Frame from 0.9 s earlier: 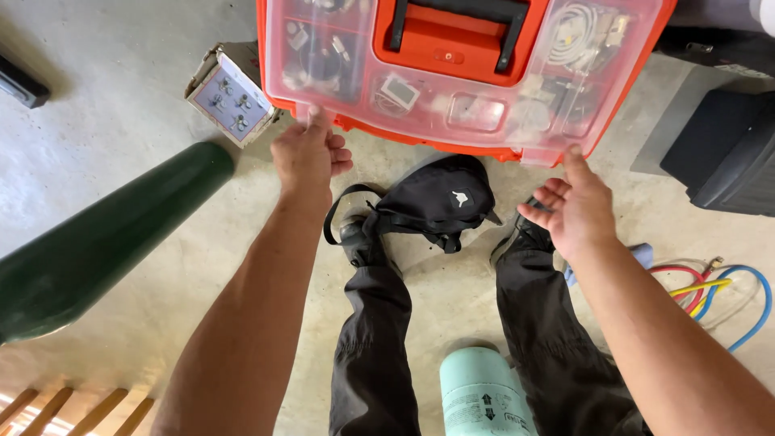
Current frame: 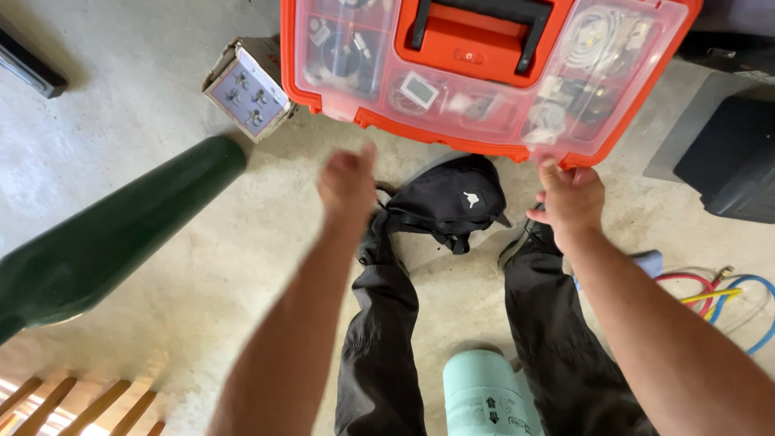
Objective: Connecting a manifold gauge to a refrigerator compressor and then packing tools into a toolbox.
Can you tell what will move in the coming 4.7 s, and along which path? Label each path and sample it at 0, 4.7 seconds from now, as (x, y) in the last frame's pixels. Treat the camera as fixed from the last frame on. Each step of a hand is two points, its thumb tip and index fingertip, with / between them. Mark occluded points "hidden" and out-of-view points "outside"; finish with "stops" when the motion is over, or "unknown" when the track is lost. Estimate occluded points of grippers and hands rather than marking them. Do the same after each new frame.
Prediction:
black sling bag with white logo: (448, 197) (634, 63)
orange toolbox with clear lid: (475, 67) (454, 66)
left hand: (371, 152)/(366, 175) (475, 283)/(479, 292)
right hand: (542, 162)/(552, 182) outside

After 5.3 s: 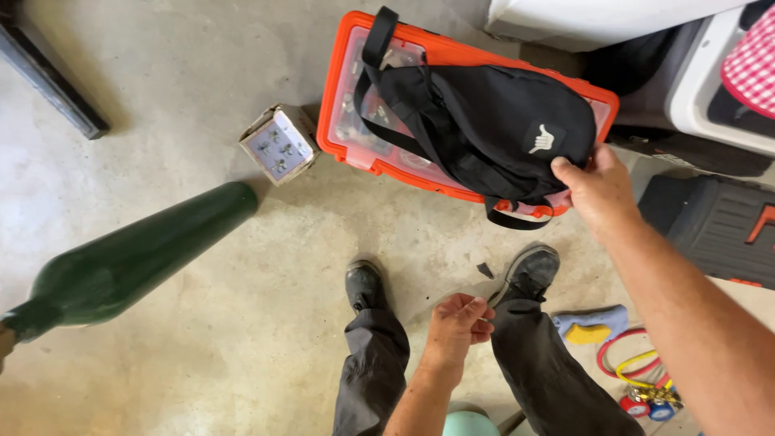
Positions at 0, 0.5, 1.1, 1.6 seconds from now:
left hand: (481, 300)/(483, 307) (482, 318)/(485, 327) (510, 377)/(507, 383) (476, 330)/(474, 336)
right hand: (558, 161)/(570, 145) (523, 358)/(518, 340) (514, 339)/(516, 318) (488, 295)/(492, 275)

